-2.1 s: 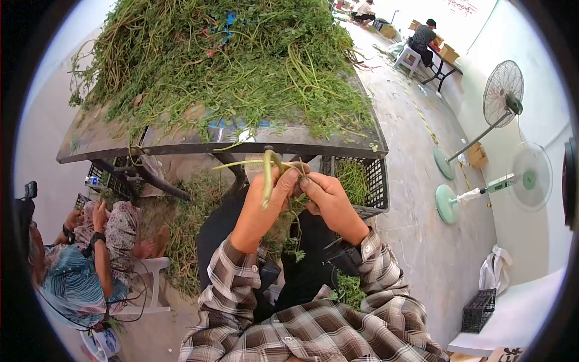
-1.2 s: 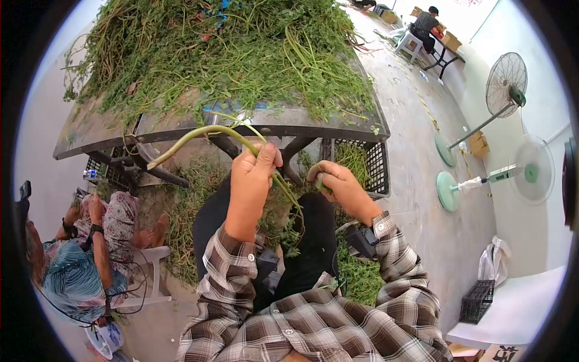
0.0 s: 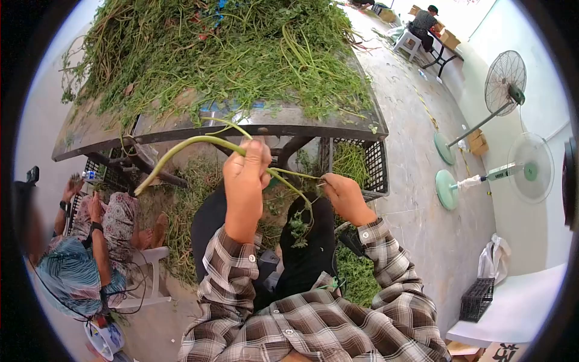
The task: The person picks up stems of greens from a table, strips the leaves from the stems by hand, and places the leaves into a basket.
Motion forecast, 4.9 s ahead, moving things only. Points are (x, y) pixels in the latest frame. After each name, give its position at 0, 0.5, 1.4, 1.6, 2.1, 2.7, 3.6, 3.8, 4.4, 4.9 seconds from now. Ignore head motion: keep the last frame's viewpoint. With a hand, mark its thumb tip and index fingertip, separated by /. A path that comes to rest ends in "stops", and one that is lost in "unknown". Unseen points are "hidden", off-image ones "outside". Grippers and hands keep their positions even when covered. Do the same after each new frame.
long curved green stem: (237, 149) (189, 147) (199, 147) (206, 152) (245, 155) (205, 152) (207, 153) (204, 152) (197, 154) (199, 154)
left hand: (258, 139)/(266, 158) (205, 132)/(215, 146) (212, 134)/(223, 146) (216, 136)/(230, 149) (259, 145)/(268, 158) (212, 135)/(227, 150) (218, 138)/(232, 152) (216, 136)/(230, 150) (205, 137)/(218, 150) (208, 137)/(222, 150)
right hand: (325, 187)/(326, 181) (359, 175)/(355, 175) (289, 195)/(282, 188) (306, 186)/(309, 183) (338, 182)/(342, 181) (368, 201)/(370, 207) (327, 220)/(324, 198) (299, 215)/(296, 190) (308, 217)/(296, 214) (310, 219)/(302, 220)

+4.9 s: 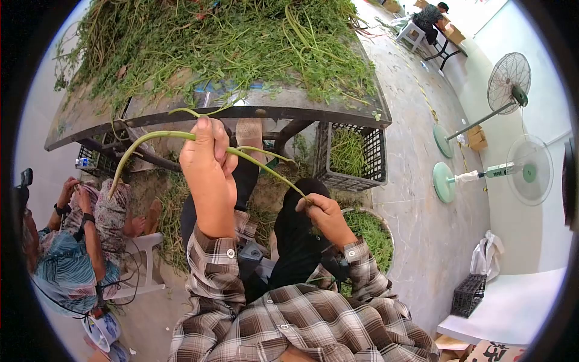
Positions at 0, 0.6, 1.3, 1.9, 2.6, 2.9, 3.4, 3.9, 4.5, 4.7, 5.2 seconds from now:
long curved green stem: (192, 137) (174, 139) (244, 135) (257, 138) (276, 136) (282, 132) (287, 137) (357, 131) (474, 157) (469, 145) hidden
left hand: (201, 118)/(216, 133) (183, 118)/(201, 132) (271, 128)/(274, 150) (291, 141)/(299, 161) (299, 149)/(298, 146) (301, 153)/(299, 154) (304, 157)/(304, 158) (311, 157)/(313, 164) (315, 157)/(315, 167) (314, 156)/(315, 166) (309, 158)/(311, 166)
right hand: (309, 208)/(300, 209) (332, 216)/(325, 217) (371, 191)/(360, 190) (324, 120)/(311, 124) (304, 166)/(303, 161) (312, 160)/(313, 152) (322, 169)/(314, 171) (367, 170)/(357, 172) (454, 178)/(446, 176) (443, 162)/(437, 161) (408, 148)/(407, 143)

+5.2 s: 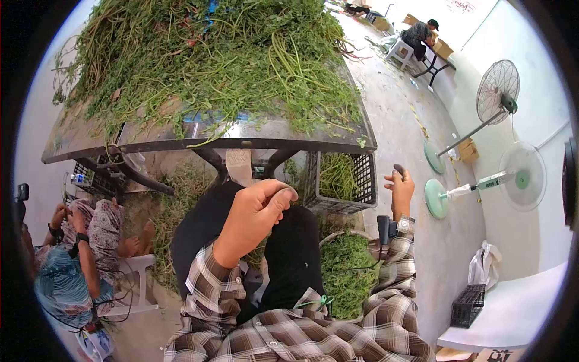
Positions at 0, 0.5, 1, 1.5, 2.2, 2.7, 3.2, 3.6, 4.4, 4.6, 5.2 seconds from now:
branching leafy green stem: (284, 60) (284, 60) (284, 60) (307, 34) (268, 136) (225, 190) (241, 199) (237, 203) (259, 215) (247, 206) (248, 201)
left hand: (289, 192)/(293, 200) (280, 193)/(286, 198) (279, 194)/(283, 195) (280, 195)/(283, 195) (207, 163)/(221, 147) (213, 161)/(212, 157) (241, 171)/(246, 185) (244, 172)/(245, 169) (283, 204)/(280, 198) (255, 179)/(256, 193) (233, 167)/(240, 191)
right hand: (395, 171)/(393, 166) (347, 78)/(337, 74) (279, 64)/(283, 60) (310, 40)/(302, 46) (284, 168)/(282, 158) (261, 223)/(257, 210) (274, 160)/(282, 120) (256, 177)/(241, 159) (257, 212)/(248, 203) (254, 202)/(251, 195) (297, 217)/(300, 223)

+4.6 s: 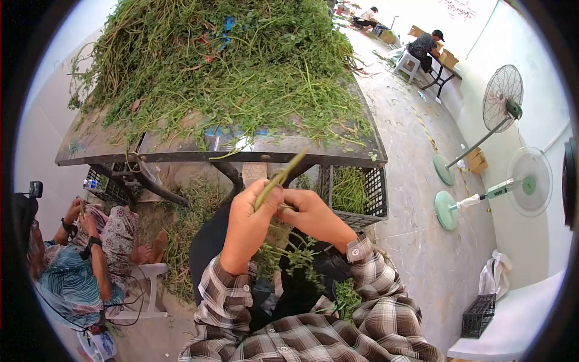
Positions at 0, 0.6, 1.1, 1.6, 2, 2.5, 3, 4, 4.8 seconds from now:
branching leafy green stem: (270, 213) (271, 209) (239, 204) (243, 204) (268, 207) (286, 204) (277, 199) (267, 209) (270, 208)
left hand: (278, 188)/(278, 201) (259, 177)/(264, 198) (206, 164)/(220, 183) (216, 169)/(226, 178) (269, 181)/(276, 176) (296, 207)/(295, 214) (286, 194)/(284, 204) (268, 182)/(271, 195) (270, 187)/(276, 197)
right hand: (275, 210)/(273, 204) (315, 224)/(317, 231) (355, 208)/(345, 208) (307, 217)/(305, 213) (332, 186)/(330, 183) (346, 172)/(347, 168) (366, 164)/(359, 178) (332, 212)/(325, 210) (339, 198)/(341, 197)

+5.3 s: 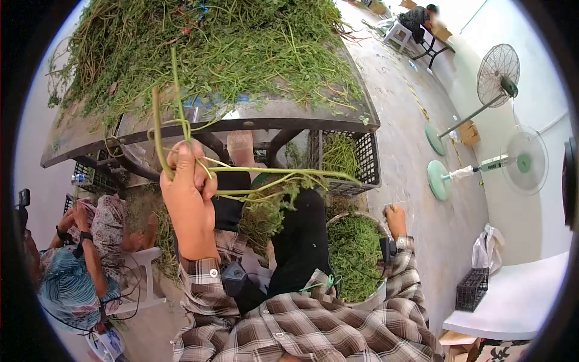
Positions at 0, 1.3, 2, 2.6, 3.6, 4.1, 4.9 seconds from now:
branching leafy green stem: (210, 169) (212, 169) (251, 176) (263, 168) (264, 171) (279, 176) (273, 174)
left hand: (184, 142)/(195, 150) (178, 145)/(189, 149) (249, 153)/(255, 151) (257, 157)/(262, 158) (264, 166)/(261, 169) (284, 184)/(280, 183) (279, 176)/(277, 185)
right hand: (387, 207)/(387, 212) (271, 206)/(269, 195) (292, 176)/(285, 186) (309, 164)/(300, 173) (301, 177)/(296, 185) (307, 163)/(314, 166) (292, 188)/(286, 172)

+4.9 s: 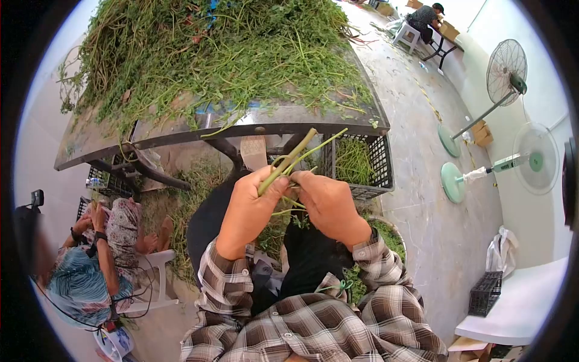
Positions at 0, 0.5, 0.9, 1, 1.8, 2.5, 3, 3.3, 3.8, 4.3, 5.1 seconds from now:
branching leafy green stem: (282, 177) (247, 174) (246, 172) (247, 171) (236, 172) (237, 171) (241, 171) (249, 172) stops
left hand: (287, 179)/(286, 187) (235, 154)/(242, 158) (227, 151)/(235, 156) (228, 149)/(236, 156) (212, 150)/(226, 159) (214, 151)/(228, 158) (219, 150)/(229, 156) (234, 153)/(239, 157) (231, 152)/(236, 156) (233, 153)/(239, 160) (235, 156)/(240, 160)
right hand: (300, 190)/(295, 175) (393, 216)/(394, 218) (395, 252)/(396, 249) (390, 238)/(389, 235) (304, 207)/(302, 201) (297, 193)/(290, 195) (301, 199)/(291, 197) stops

